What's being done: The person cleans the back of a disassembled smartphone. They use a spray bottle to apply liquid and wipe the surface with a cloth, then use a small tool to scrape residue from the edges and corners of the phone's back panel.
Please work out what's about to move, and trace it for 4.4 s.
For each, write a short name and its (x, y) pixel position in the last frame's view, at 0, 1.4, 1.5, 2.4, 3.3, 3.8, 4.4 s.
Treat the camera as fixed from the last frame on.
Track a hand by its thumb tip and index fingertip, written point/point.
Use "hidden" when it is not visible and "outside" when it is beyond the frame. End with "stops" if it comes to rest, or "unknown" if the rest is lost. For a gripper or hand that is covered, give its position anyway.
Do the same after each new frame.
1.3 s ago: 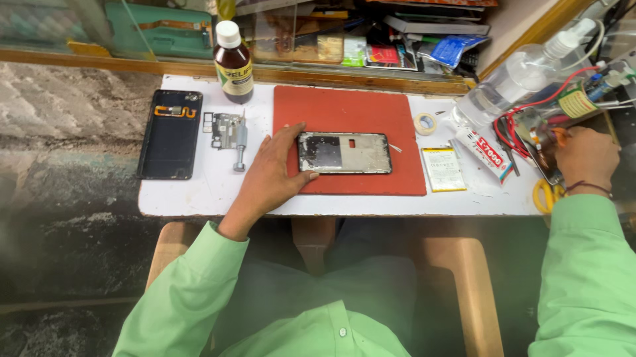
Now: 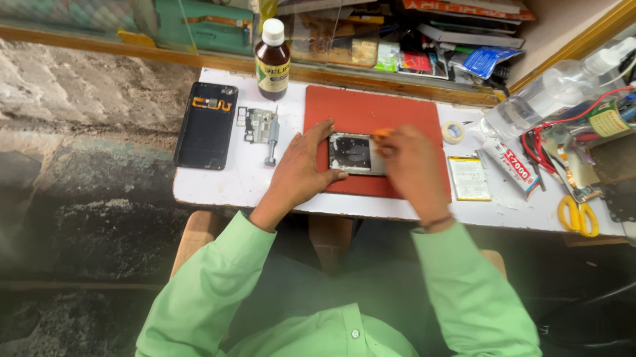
orange cloth: (383, 138) (589, 147) (587, 147) (574, 155) stops
small metal scraper blade: (423, 155) (423, 155) (423, 155) (439, 153) hidden hidden hidden
left hand: (343, 176)/(327, 121) (339, 177)/(328, 123) (339, 173)/(328, 121) (346, 164)/(342, 121) (340, 144)/(347, 132) stops
right hand: (397, 148)/(388, 139) (591, 151)/(618, 141) (533, 150)/(548, 145) (443, 146)/(444, 143) (343, 137)/(346, 134) stops

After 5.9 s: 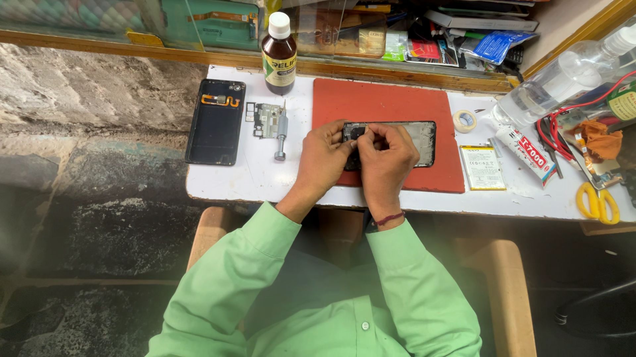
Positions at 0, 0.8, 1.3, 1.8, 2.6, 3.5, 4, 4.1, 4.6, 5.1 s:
small metal scraper blade: (364, 130) (367, 128) (368, 129) (379, 127) hidden hidden hidden hidden hidden hidden
right hand: (369, 131)/(370, 129) (372, 130)/(373, 128) (373, 130)/(374, 129) (381, 131)/(382, 129) (354, 130)/(356, 127) (363, 132)/(366, 130) (361, 131)/(364, 127) (363, 129)/(366, 127) (356, 130)/(359, 127) (349, 127)/(352, 125)

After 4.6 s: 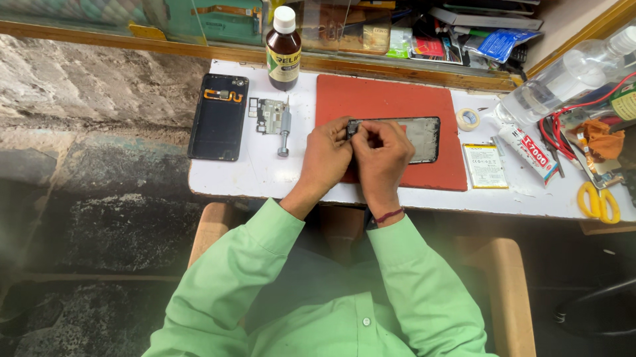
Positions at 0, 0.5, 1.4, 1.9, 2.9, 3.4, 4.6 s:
left hand: (353, 138)/(360, 120) (351, 137)/(359, 122) (359, 120)/(354, 117) (347, 123)/(347, 123) (352, 119)/(348, 116) (349, 119)/(347, 120) (354, 111)/(345, 105)
right hand: (361, 128)/(364, 126) (354, 126)/(357, 123) (432, 122)/(435, 126) (432, 122)/(435, 125) (430, 124)/(434, 126) stops

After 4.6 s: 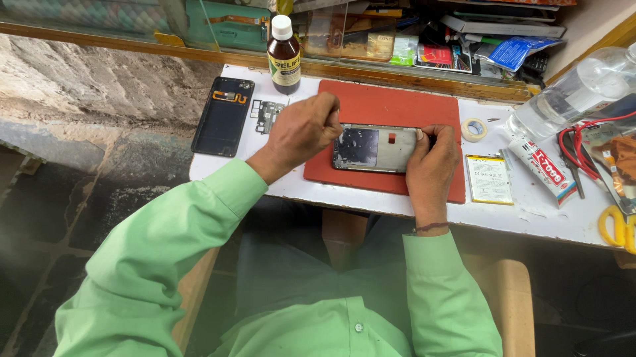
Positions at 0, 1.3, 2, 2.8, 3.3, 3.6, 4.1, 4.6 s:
left hand: (340, 116)/(330, 109) (348, 125)/(350, 120) (353, 130)/(351, 126) (351, 123)/(352, 121) (357, 125)/(355, 118) (353, 126)/(349, 122) (365, 121)/(360, 117) (379, 113)/(371, 111)

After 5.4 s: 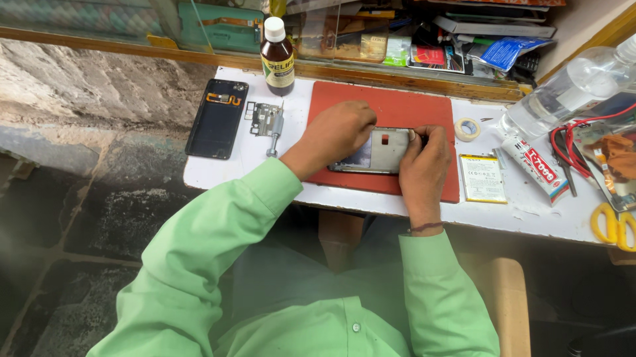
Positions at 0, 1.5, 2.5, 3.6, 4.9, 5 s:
left hand: (371, 127)/(370, 123) (358, 148)/(361, 131) stops
right hand: (412, 133)/(418, 135) (367, 135)/(368, 132) (368, 136)/(369, 135) (362, 136)/(364, 134) (369, 135)/(371, 134) (373, 134)/(374, 134)

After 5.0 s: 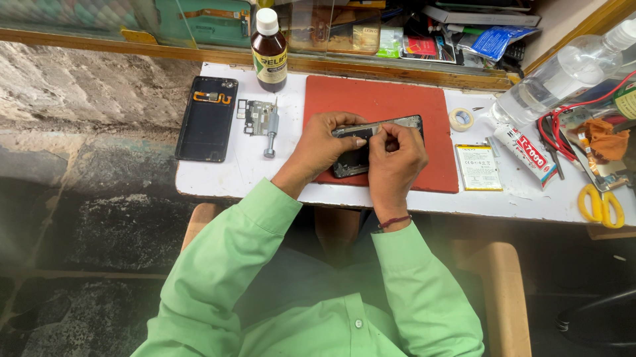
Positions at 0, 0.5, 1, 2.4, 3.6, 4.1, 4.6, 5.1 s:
left hand: (361, 143)/(364, 125) (361, 141)/(363, 124) (362, 141)/(365, 125) (362, 143)/(363, 126) (364, 128)/(362, 126) (361, 129)/(361, 122) (366, 123)/(364, 114) (371, 129)/(369, 123)
right hand: (381, 129)/(382, 129) (376, 129)/(378, 129) (372, 130)/(374, 129) (415, 126)/(420, 126) (422, 130)/(426, 133) stops

